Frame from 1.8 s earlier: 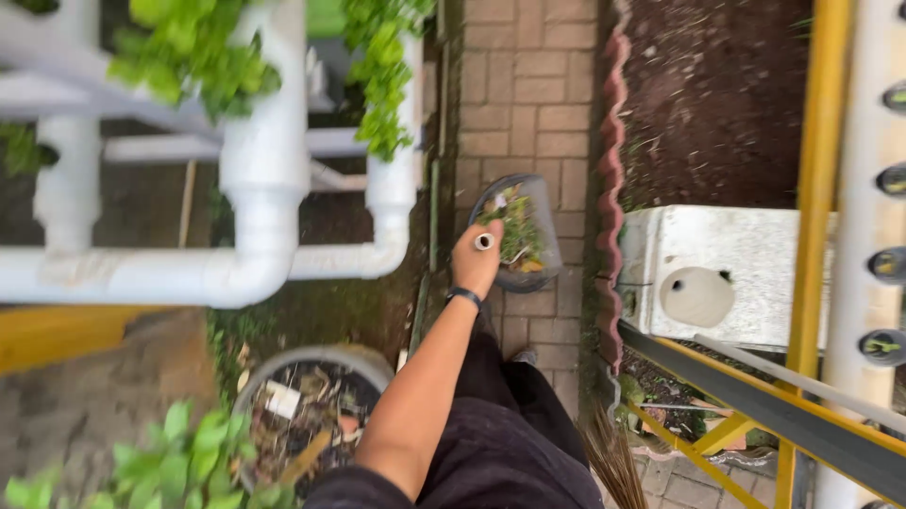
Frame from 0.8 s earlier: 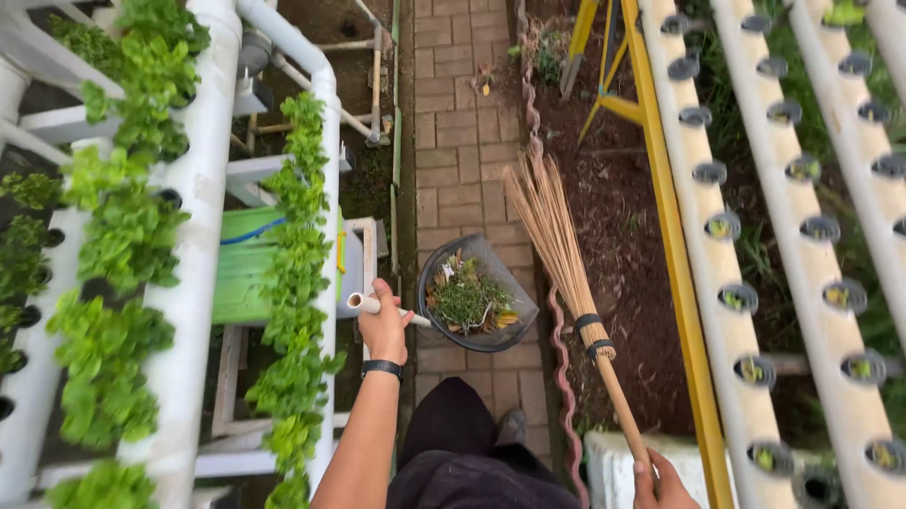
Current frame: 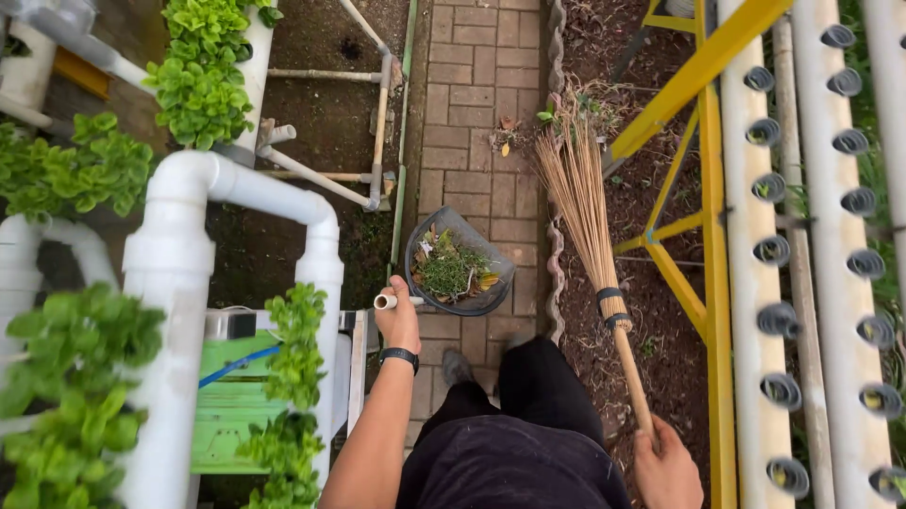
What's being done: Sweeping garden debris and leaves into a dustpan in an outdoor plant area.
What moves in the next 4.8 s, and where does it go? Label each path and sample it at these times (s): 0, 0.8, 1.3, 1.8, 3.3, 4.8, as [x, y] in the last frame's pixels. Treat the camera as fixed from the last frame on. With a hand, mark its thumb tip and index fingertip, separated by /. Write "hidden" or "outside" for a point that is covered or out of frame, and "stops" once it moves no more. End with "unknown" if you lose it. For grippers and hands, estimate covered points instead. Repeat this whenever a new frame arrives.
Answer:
gray dustpan with white pipe handle: [454, 264] [467, 123] [464, 106] [466, 98] [467, 105] [463, 118]
stick broom with bamboo handle: [612, 305] [522, 24] [540, 1] [558, 5] [566, 64] [532, 80]
left hand: [396, 277]/[406, 299] [438, 156]/[447, 174] [451, 129]/[455, 143] [449, 123]/[450, 137] stops
right hand: [641, 429]/[656, 417] [571, 49]/[567, 44] [597, 4]/[603, 8] outside/[623, 3] [604, 72]/[614, 75] [577, 83]/[585, 89]

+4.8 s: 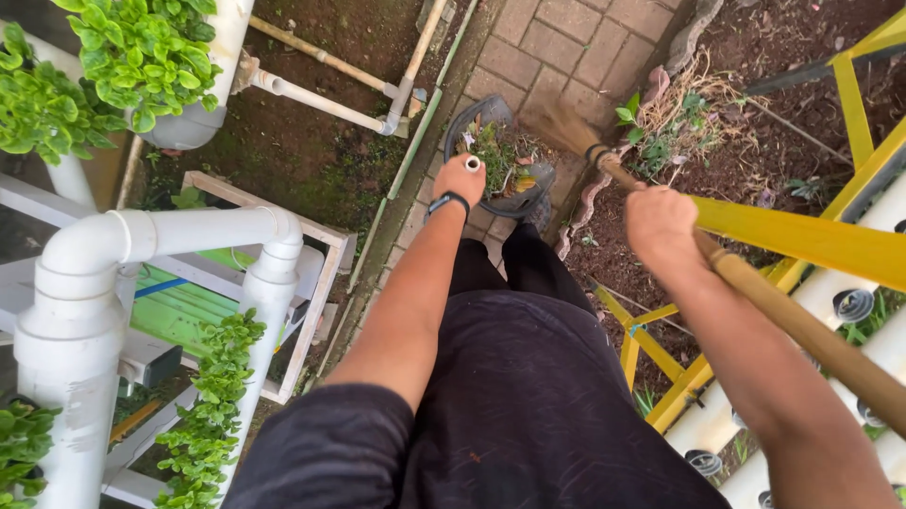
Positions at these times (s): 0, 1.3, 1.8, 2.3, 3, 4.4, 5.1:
gray dustpan with white pipe handle: [495, 158] [498, 175] [493, 172] [492, 188] [487, 197] [457, 222] [444, 237]
stick broom with bamboo handle: [599, 156] [611, 207] [620, 167] [613, 162] [612, 166] [567, 249] [555, 251]
left hand: [482, 162]/[476, 166] [472, 185]/[467, 191] [463, 196]/[463, 198] [463, 210]/[463, 211] [451, 219]/[451, 221] [433, 238]/[435, 241] [422, 251]/[424, 254]
right hand: [642, 198]/[649, 204] [649, 242]/[657, 246] [646, 216]/[650, 220] [696, 195]/[702, 199] [716, 192]/[724, 198] [632, 301]/[640, 305] [619, 293]/[633, 297]

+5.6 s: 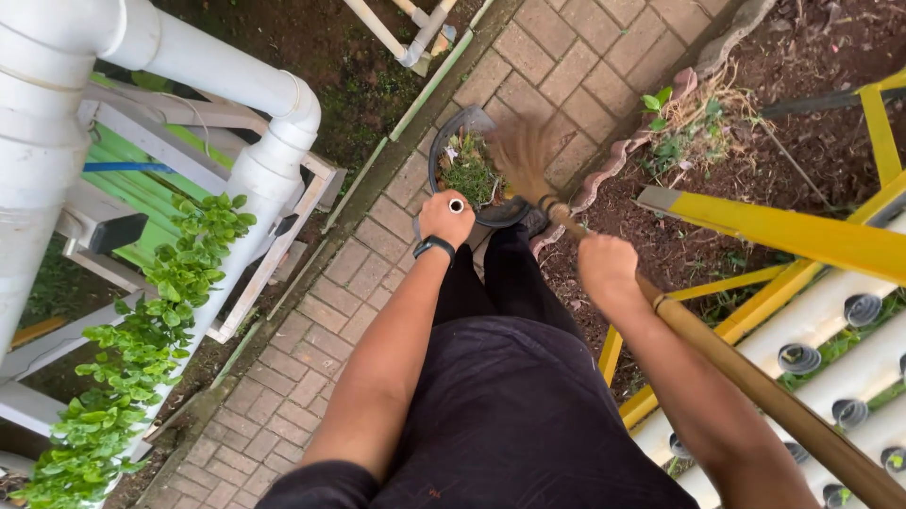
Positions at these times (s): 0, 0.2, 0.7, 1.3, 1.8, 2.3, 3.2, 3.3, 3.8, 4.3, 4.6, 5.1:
gray dustpan with white pipe handle: [474, 167] [479, 168] [486, 171] [489, 174] [476, 187] [459, 219] [445, 234] [444, 237] [429, 242] [424, 247] stops
stick broom with bamboo handle: [552, 206] [580, 208] [630, 198] [664, 175] [573, 231] [609, 254] [572, 283] [551, 291] [546, 257] [560, 270] [525, 276] [538, 307]
left hand: [463, 203]/[466, 203] [464, 194]/[466, 197] [446, 200]/[451, 198] [443, 199]/[447, 198] [442, 217]/[444, 216] [408, 239]/[412, 243] [402, 252]/[407, 251] [402, 255]/[406, 254] [392, 266]/[396, 263] [381, 258]/[388, 258] stops
right hand: [599, 244]/[603, 241] [644, 269]/[649, 259] [658, 252]/[665, 255] [766, 218]/[767, 219] [626, 281]/[629, 281] [680, 315]/[683, 319] [592, 331]/[599, 331] [584, 336]/[589, 336] [565, 304]/[571, 306] [622, 330]/[629, 315] [569, 329]/[577, 322] [605, 370]/[612, 365]

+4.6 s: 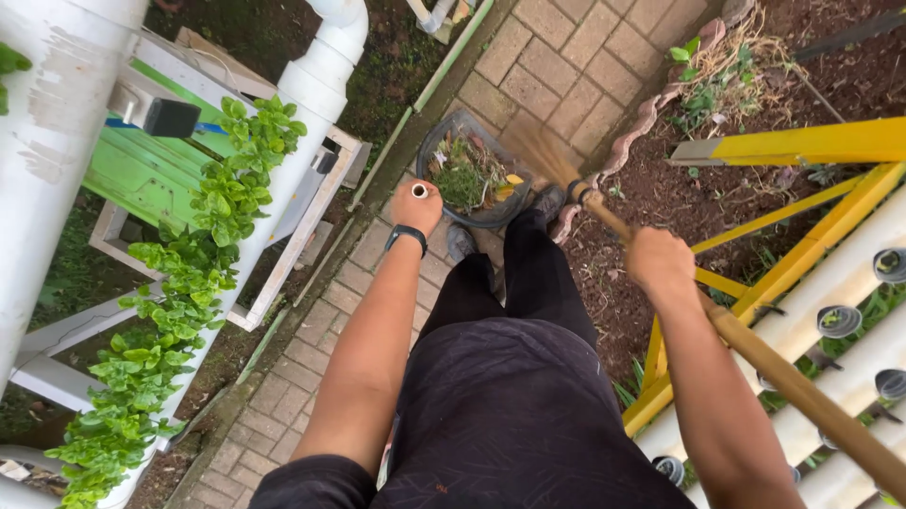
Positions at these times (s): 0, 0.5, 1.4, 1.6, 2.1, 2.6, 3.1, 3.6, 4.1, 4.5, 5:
gray dustpan with white pipe handle: [470, 171] [467, 175] [476, 166] [474, 166] [467, 170] [476, 148] [470, 170] [460, 179] [461, 186] [465, 181] [450, 181]
stick broom with bamboo handle: [582, 194] [608, 208] [633, 78] [554, 182] [613, 144] [593, 26] [621, 133] [543, 222] [574, 219] [642, 178] [549, 232]
left hand: [432, 188]/[435, 188] [427, 186]/[432, 188] [435, 198]/[437, 199] [433, 200]/[437, 200] [424, 186]/[427, 189] [434, 196]/[436, 196] [439, 197]/[441, 196] [437, 204]/[440, 201] [426, 201]/[430, 200] stops
right hand: [637, 243]/[642, 238] [694, 259]/[698, 262] [663, 130]/[674, 137] [589, 211]/[593, 214] [703, 181]/[708, 183] [626, 74]/[640, 73] [700, 172]/[706, 174] [594, 256]/[604, 265] [648, 270]/[652, 264] [710, 228]/[717, 238] [605, 284]/[607, 275]

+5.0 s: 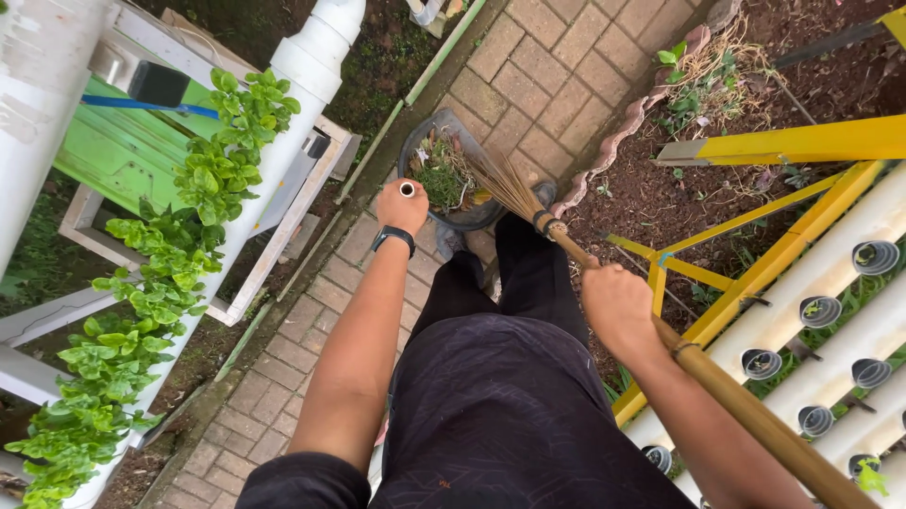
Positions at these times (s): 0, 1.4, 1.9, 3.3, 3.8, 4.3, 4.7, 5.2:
gray dustpan with white pipe handle: [447, 171] [514, 128] outside [459, 168] [457, 163] [450, 166] [450, 179] [450, 180]
stick broom with bamboo handle: [546, 223] [690, 184] outside [642, 156] [587, 159] [620, 128] [600, 181] [558, 199]
left hand: [418, 190]/[420, 190] [438, 234]/[431, 240] [485, 221]/[490, 211] [403, 259]/[400, 263] [426, 203]/[427, 206] [408, 203]/[412, 203] [404, 212]/[412, 212] [405, 216]/[415, 212]
right hand: [601, 275]/[603, 266] [706, 334]/[713, 308] [859, 373]/[897, 343] [698, 231]/[695, 216] [654, 214]/[653, 209] [680, 197]/[685, 198] [678, 241]/[678, 234] [615, 239]/[622, 235]

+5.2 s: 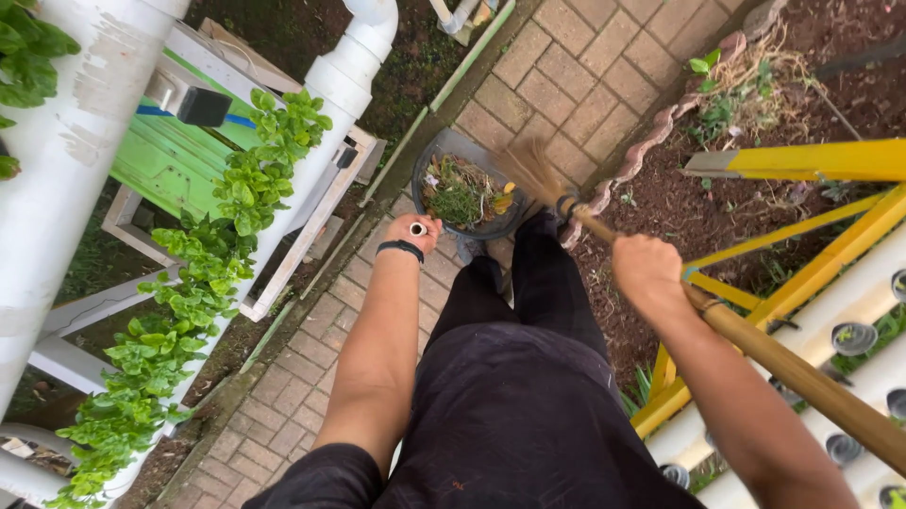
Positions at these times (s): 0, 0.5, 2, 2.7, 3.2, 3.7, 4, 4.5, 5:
gray dustpan with white pipe handle: [466, 185] [457, 188] [456, 195] outside outside outside outside outside outside
stick broom with bamboo handle: [571, 208] [595, 175] [596, 231] [857, 31] outside outside outside outside outside
left hand: [420, 219]/[430, 215] [407, 217]/[410, 220] [411, 255]/[412, 260] [515, 152]/[519, 131] outside outside outside outside outside
right hand: [627, 250]/[635, 246] [641, 235]/[651, 238] [656, 320]/[655, 299] [776, 192]/[773, 196] outside outside outside outside outside

